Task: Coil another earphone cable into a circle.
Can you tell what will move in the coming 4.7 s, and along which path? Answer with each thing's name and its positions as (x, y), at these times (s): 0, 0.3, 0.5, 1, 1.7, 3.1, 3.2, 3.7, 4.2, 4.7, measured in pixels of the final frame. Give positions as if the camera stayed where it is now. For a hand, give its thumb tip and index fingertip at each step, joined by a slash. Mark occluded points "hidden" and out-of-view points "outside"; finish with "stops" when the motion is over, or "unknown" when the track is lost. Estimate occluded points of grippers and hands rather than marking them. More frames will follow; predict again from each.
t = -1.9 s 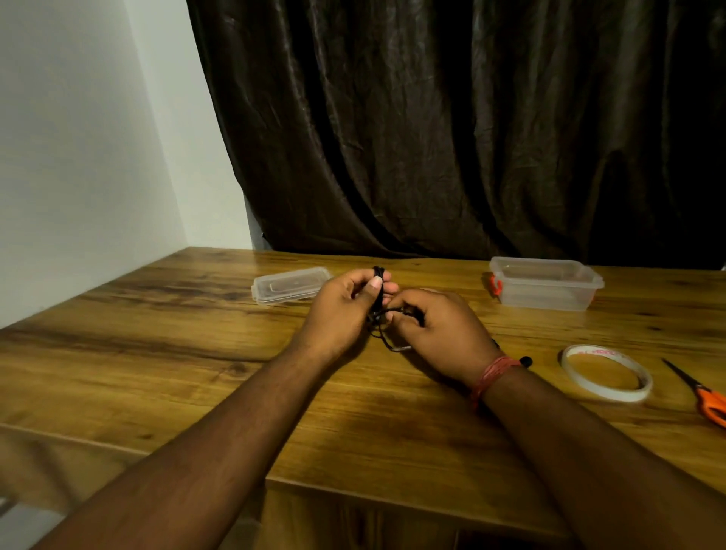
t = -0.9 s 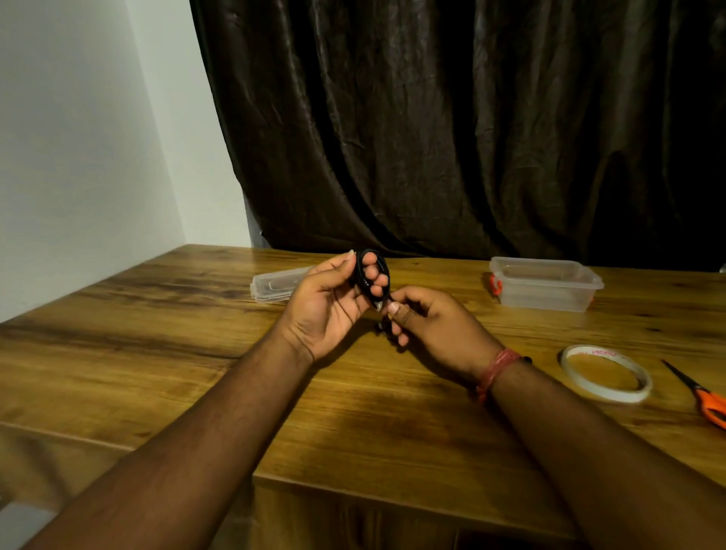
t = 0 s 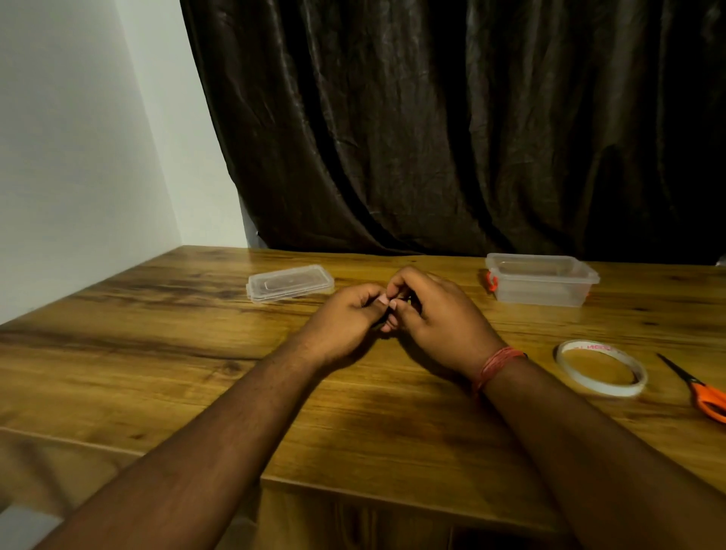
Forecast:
black earphone cable: (392, 308) (391, 319) (392, 310) (382, 297) (390, 303) (388, 318) (388, 319) (386, 321) (388, 319) (366, 321)
left hand: (387, 298)/(402, 308) (394, 293)/(401, 311) (385, 283)/(391, 302) (370, 273)/(380, 284) (382, 274)/(391, 293) (386, 293)/(383, 288) (386, 294)/(384, 287) (382, 296)/(392, 283) (377, 299)/(394, 291) (358, 293)/(375, 299)
right hand: (394, 302)/(388, 296) (403, 287)/(398, 285) (401, 283)/(394, 283) (393, 281)/(386, 278) (398, 287)/(397, 278) (398, 294)/(395, 289) (397, 296)/(394, 291) (396, 296)/(394, 292) (402, 288)/(392, 285) (506, 252)/(497, 252)

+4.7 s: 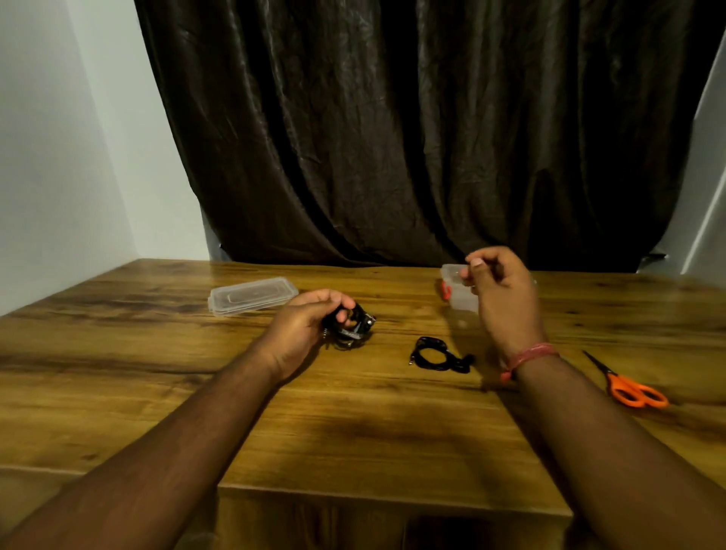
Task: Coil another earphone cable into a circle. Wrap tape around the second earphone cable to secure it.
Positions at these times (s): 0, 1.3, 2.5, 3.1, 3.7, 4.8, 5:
black earphone cable: (348, 327) (374, 299) (373, 312) (365, 320) (367, 330) (379, 340) (382, 340)
roll of clear tape: hidden (409, 295) (401, 312) (404, 316) (402, 323) (399, 325) (404, 322)
left hand: (340, 300)/(357, 306) (404, 314)/(391, 296) (393, 319)/(389, 316) (387, 319)/(390, 323) (388, 331)/(392, 334) (383, 325)/(386, 335) (390, 322)/(389, 332)
right hand: (479, 260)/(470, 260) (408, 317)/(409, 303) (404, 334)/(401, 327) (412, 329)/(409, 322) (413, 333)/(405, 326) (409, 329)/(403, 325) (411, 325)/(404, 322)

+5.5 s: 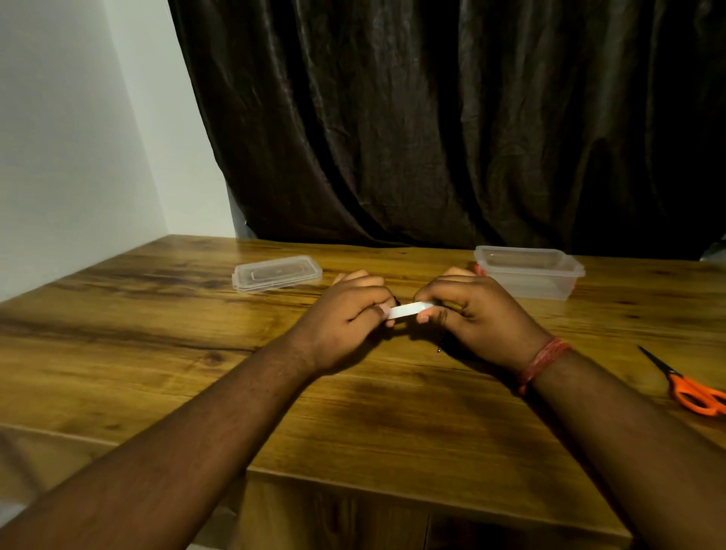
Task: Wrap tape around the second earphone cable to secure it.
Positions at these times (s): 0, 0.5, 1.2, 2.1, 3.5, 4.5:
black earphone cable: (395, 323) (400, 322) (400, 322) (381, 296) (363, 306) (365, 295)
roll of clear tape: (410, 310) (410, 306) (410, 307) (412, 293) (436, 287) (419, 294)
left hand: (391, 304)/(394, 321) (392, 308)/(396, 319) (391, 305)/(394, 320) (392, 300)/(396, 282) (363, 278)/(377, 286) (387, 290)/(388, 292)
right hand: (415, 311)/(410, 309) (418, 308)/(413, 306) (418, 308)/(411, 306) (420, 305)/(416, 294) (439, 286)/(437, 289) (421, 304)/(418, 301)

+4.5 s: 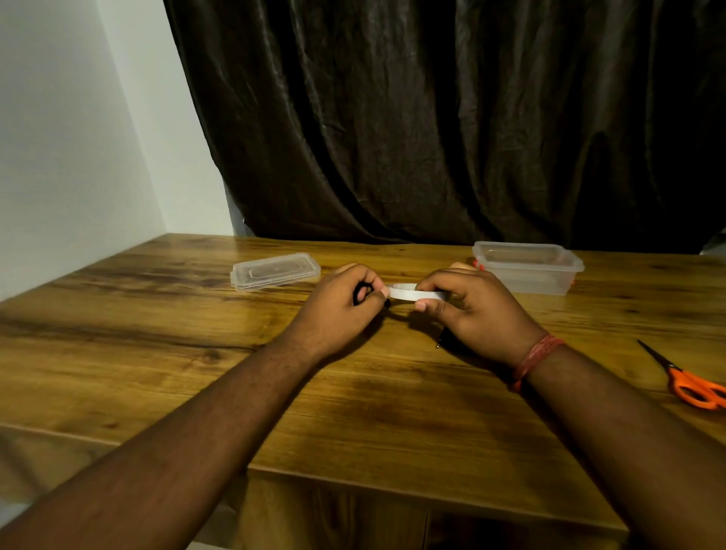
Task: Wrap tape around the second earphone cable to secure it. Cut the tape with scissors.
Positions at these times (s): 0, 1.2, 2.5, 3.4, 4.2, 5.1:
black earphone cable: (362, 294) (353, 299) (357, 307) (350, 317) (373, 328) (364, 319)
roll of clear tape: (415, 293) (411, 287) (409, 293) (411, 321) (439, 336) (433, 329)
orange-handled scissors: (685, 380) (685, 380) (685, 380) (685, 380) (712, 400) (449, 268)
left hand: (384, 289)/(385, 290) (357, 274)/(367, 279) (360, 278)/(367, 280) (352, 287)/(356, 292) (376, 298)/(384, 302) (369, 289)/(374, 292)
right hand: (417, 303)/(414, 299) (435, 284)/(427, 285) (436, 296)/(425, 300) (586, 327)/(594, 323) (670, 381)/(704, 386) (441, 283)/(439, 279)

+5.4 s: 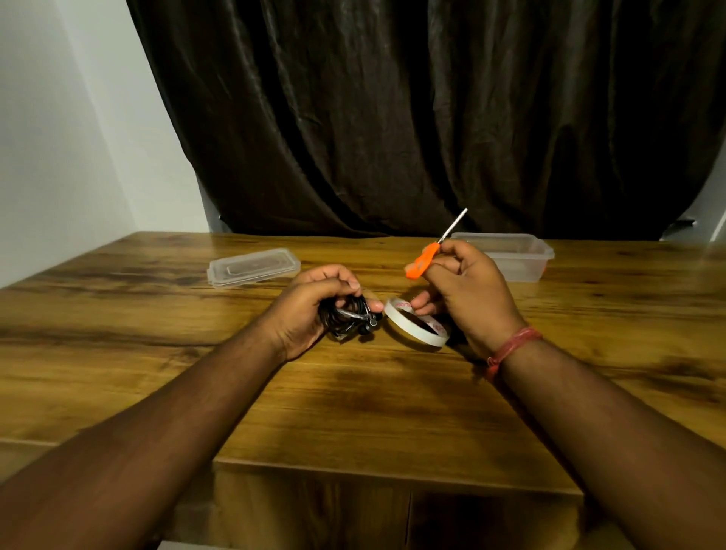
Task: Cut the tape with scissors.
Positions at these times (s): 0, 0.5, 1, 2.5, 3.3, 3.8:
black earphone cable: (348, 318) (354, 323) (349, 317) (342, 305) stops
roll of clear tape: (416, 322) (416, 336) (398, 331) (405, 296) stops
orange-handled scissors: (432, 249) (385, 287) (397, 269) (405, 245) (374, 322) (373, 321)
left hand: (352, 288)/(358, 291) (360, 295)/(368, 294) (349, 285)/(354, 287) (343, 277)/(345, 278) (345, 279)/(347, 276) (339, 277)/(340, 273)
right hand: (418, 267)/(418, 258) (394, 305)/(383, 279) (400, 290)/(395, 268) (421, 252)/(414, 247) (380, 316)/(346, 345) (373, 323)/(342, 338)

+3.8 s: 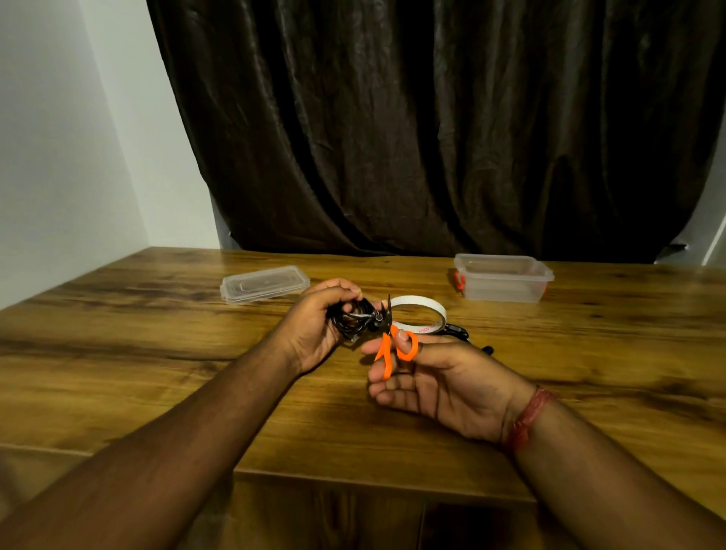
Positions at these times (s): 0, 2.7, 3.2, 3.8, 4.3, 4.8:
black earphone cable: (356, 320) (355, 334) (350, 329) (357, 331) (387, 339) (375, 335)
roll of clear tape: (415, 314) (413, 348) (446, 321) (540, 347) stops
orange-handled scissors: (392, 338) hidden (597, 362) stops
left hand: (353, 294)/(356, 291) (356, 307)/(364, 311) (350, 300)/(356, 304) (359, 303)/(365, 309) (385, 312)/(391, 316) (377, 308)/(380, 314)
right hand: (389, 339)/(358, 353) (480, 339)/(485, 317) (481, 348)/(463, 334) (556, 375)/(542, 352) (397, 303)/(392, 308) (382, 311)/(381, 308)

